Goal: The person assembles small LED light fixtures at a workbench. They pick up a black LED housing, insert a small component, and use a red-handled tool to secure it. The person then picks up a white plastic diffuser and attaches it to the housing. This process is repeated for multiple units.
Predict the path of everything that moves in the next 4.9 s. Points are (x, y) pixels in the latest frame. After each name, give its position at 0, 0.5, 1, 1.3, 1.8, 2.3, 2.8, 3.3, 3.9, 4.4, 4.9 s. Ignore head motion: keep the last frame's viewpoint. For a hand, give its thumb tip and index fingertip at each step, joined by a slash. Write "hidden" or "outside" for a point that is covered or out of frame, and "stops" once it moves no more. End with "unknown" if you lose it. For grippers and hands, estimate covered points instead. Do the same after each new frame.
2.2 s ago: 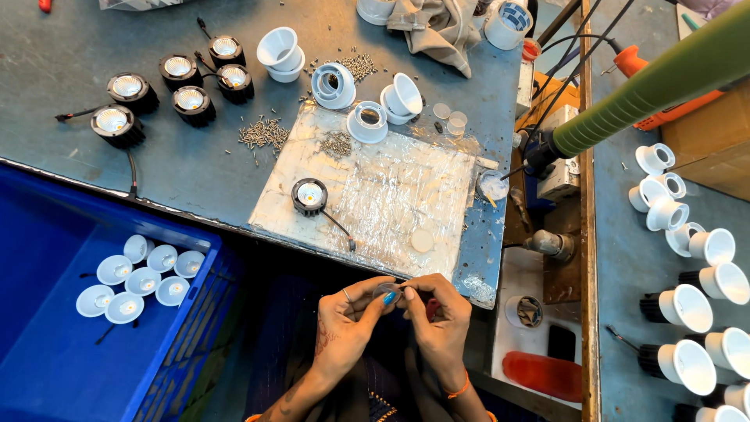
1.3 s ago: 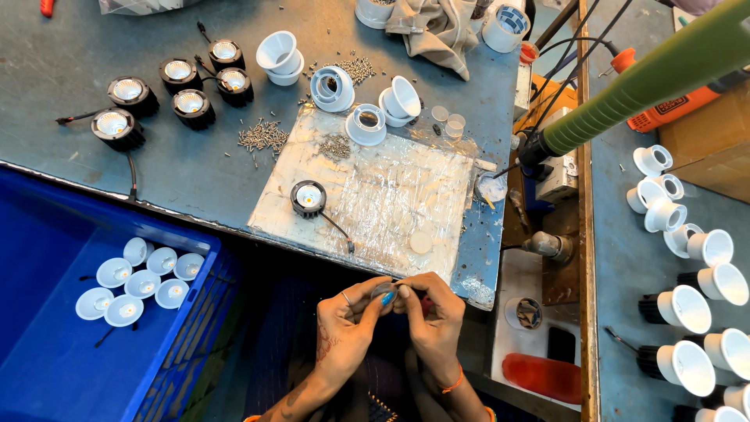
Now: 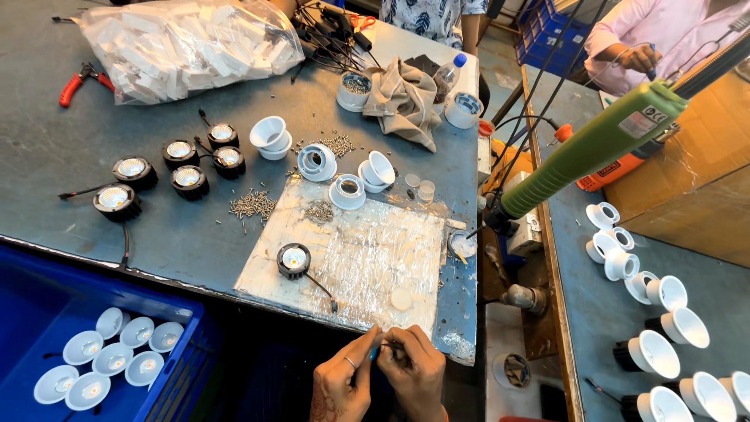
red-handled tool: (397, 352) (403, 355) (404, 347) (397, 342) (392, 345) (441, 316) (447, 302) (445, 301) (445, 303) (413, 333) (405, 343)
small clear round lens: (379, 345) (377, 344) (384, 345) (380, 336) (366, 338) (366, 284) (412, 198) stops
small clear round lens: (402, 299) (402, 299) (402, 299) (402, 299) (402, 299) (402, 299) (402, 299) (402, 299) (401, 292) (393, 314) (375, 328)
left hand: (368, 351)/(373, 323) (363, 352)/(374, 324) (373, 349)/(378, 326) (370, 343)/(374, 320) (351, 342)/(360, 317) (370, 287)/(373, 268) (408, 205)/(418, 194) (421, 196)/(427, 190) (408, 304)/(411, 279) (382, 311)/(395, 305) (373, 327)/(382, 317)
right hand: (379, 345)/(386, 333) (386, 342)/(388, 327) (386, 340)/(393, 330) (382, 339)/(389, 330) (375, 345)/(376, 337) (452, 297)/(440, 284) (450, 292)/(441, 279) (449, 293)/(439, 279) (452, 292)/(442, 278) (413, 309)/(408, 294) (395, 323)/(389, 309)

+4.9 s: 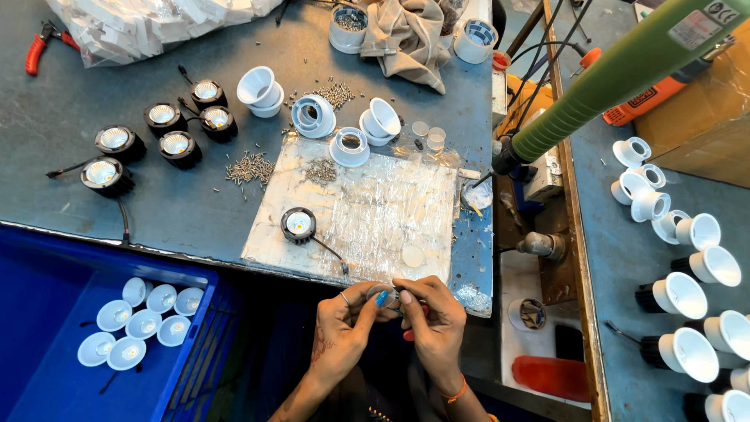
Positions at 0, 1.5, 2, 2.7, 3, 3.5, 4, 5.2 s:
red-handled tool: (415, 314) (422, 318) (426, 320) (428, 320) (420, 322) (423, 319) (428, 322) (432, 322)
small clear round lens: (384, 297) (393, 305) stops
left hand: (380, 297)/(390, 287) (386, 305)/(396, 291) (391, 307)/(399, 292) stops
right hand: (403, 294)/(397, 279) (412, 300)/(407, 286) (414, 301)/(412, 286) (415, 300)/(412, 287) (410, 302)/(406, 287) (419, 301)/(419, 288) (418, 302)/(419, 289) (416, 304)/(415, 296)

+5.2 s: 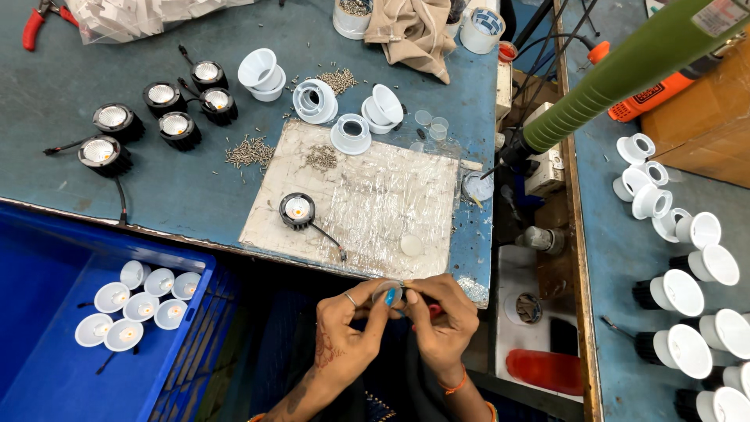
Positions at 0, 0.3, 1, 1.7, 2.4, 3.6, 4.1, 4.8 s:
small clear round lens: (389, 294) (387, 296) (382, 296) (383, 290) (393, 296) (379, 284) (388, 300) (373, 286)
left hand: (389, 296)/(396, 280) (391, 298)/(396, 285) (388, 294)/(394, 289) (382, 292)/(388, 276) (385, 304)/(392, 277) (375, 283)/(392, 268) (385, 290)/(388, 285) (369, 289)/(376, 281)

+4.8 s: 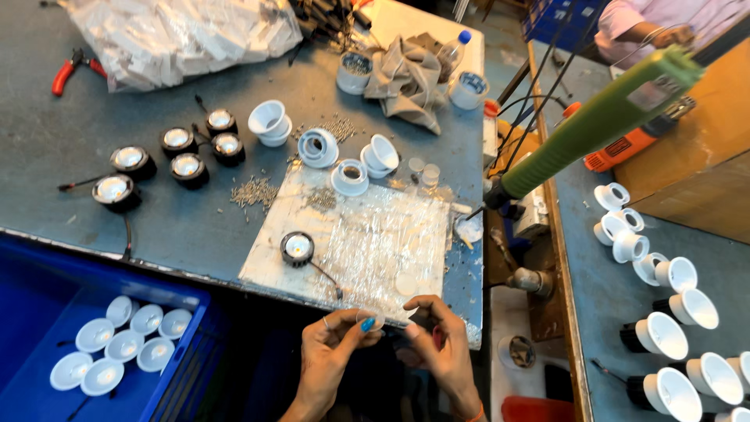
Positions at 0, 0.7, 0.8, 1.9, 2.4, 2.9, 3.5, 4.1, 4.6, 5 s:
red-handled tool: (431, 335) (402, 340) (399, 343) (412, 350) (410, 351) (412, 351) (404, 348) (404, 353) (406, 346) (413, 347)
small clear round lens: (369, 321) (375, 330) (376, 332) (377, 331) (377, 332) (380, 332) (385, 336) (387, 334) (386, 334) (380, 327)
left hand: (366, 325)/(372, 317) (376, 330)/(381, 322) (376, 330)/(381, 323) (377, 330)/(380, 322) (378, 331)/(382, 322) (381, 332)/(384, 323) (381, 335)/(386, 323) (385, 333)/(389, 323) (378, 333)/(387, 317) (377, 328)/(385, 315)
right hand: (407, 331)/(408, 312) (395, 324)/(389, 315) (399, 323)/(392, 311) (398, 326)/(393, 314) (396, 327)/(394, 315) (397, 326)/(395, 315) (398, 331)/(395, 317) (402, 328)/(404, 319) (401, 327)/(402, 322) (419, 323)/(420, 311)

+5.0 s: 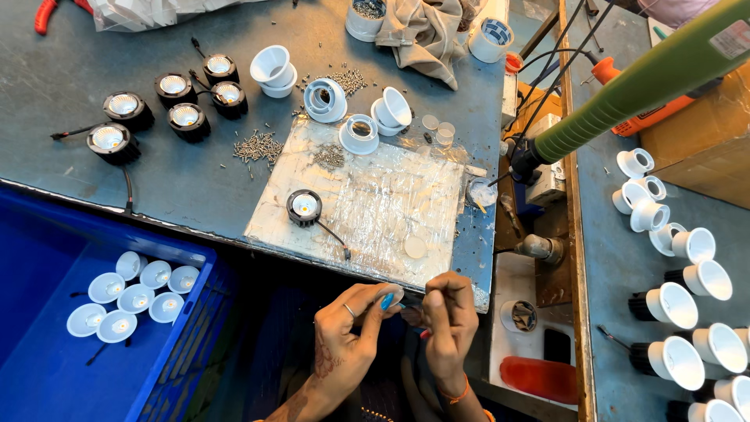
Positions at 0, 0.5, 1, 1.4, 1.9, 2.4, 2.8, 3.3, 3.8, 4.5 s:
red-handled tool: (423, 319) (427, 318) (425, 322) (465, 303) (467, 278) (465, 285) (464, 288) (463, 290) (416, 305) (414, 308)
small clear round lens: (389, 297) (397, 298) (400, 303) (387, 275) (401, 216) (421, 156) stops
small clear round lens: (415, 247) (415, 247) (415, 247) (415, 247) (415, 247) (415, 247) (415, 247) (413, 242) (380, 285) (381, 292)
left hand: (387, 299)/(396, 286) (387, 307)/(396, 282) (388, 310)/(397, 288) (379, 280)/(387, 265) (410, 220)/(408, 211) (427, 155)/(426, 141) (422, 268)/(428, 239) (408, 254)/(410, 230) (372, 286)/(377, 274) (372, 295)/(378, 277)
right hand: (430, 295)/(432, 284) (404, 293)/(412, 283) (403, 309)/(412, 303) (451, 292)/(448, 280) (478, 258)/(461, 242) (475, 258)/(464, 240) (474, 261)/(464, 242) (471, 266)/(470, 247) (399, 290)/(396, 273) (395, 289)/(392, 275)

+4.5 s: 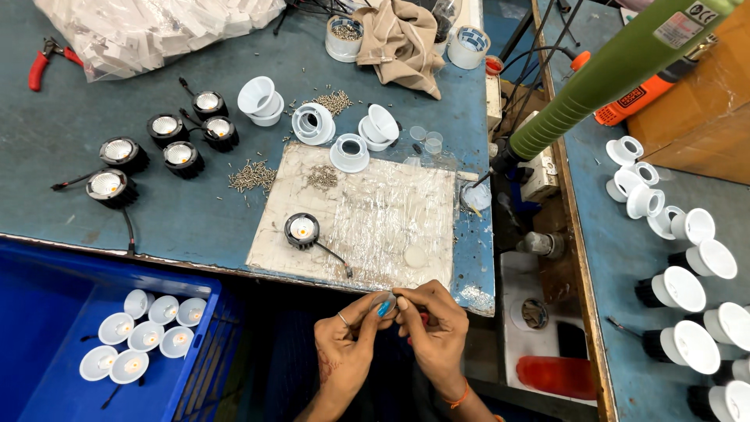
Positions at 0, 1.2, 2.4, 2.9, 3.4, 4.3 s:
red-handled tool: (421, 318) (422, 248) (422, 259) (418, 255) (423, 260) (416, 256)
small clear round lens: (388, 305) (396, 241) (400, 248) (392, 245) (397, 246) (398, 248)
left hand: (380, 308)/(384, 290) (393, 238)/(395, 229) (392, 246)/(395, 239) (384, 245)/(389, 241) (390, 246)/(395, 235) (394, 252)/(399, 229)
right hand: (401, 301)/(396, 287) (406, 235)/(407, 231) (407, 244)/(411, 241) (403, 242)/(403, 237) (414, 244)/(414, 238) (404, 247)/(410, 240)

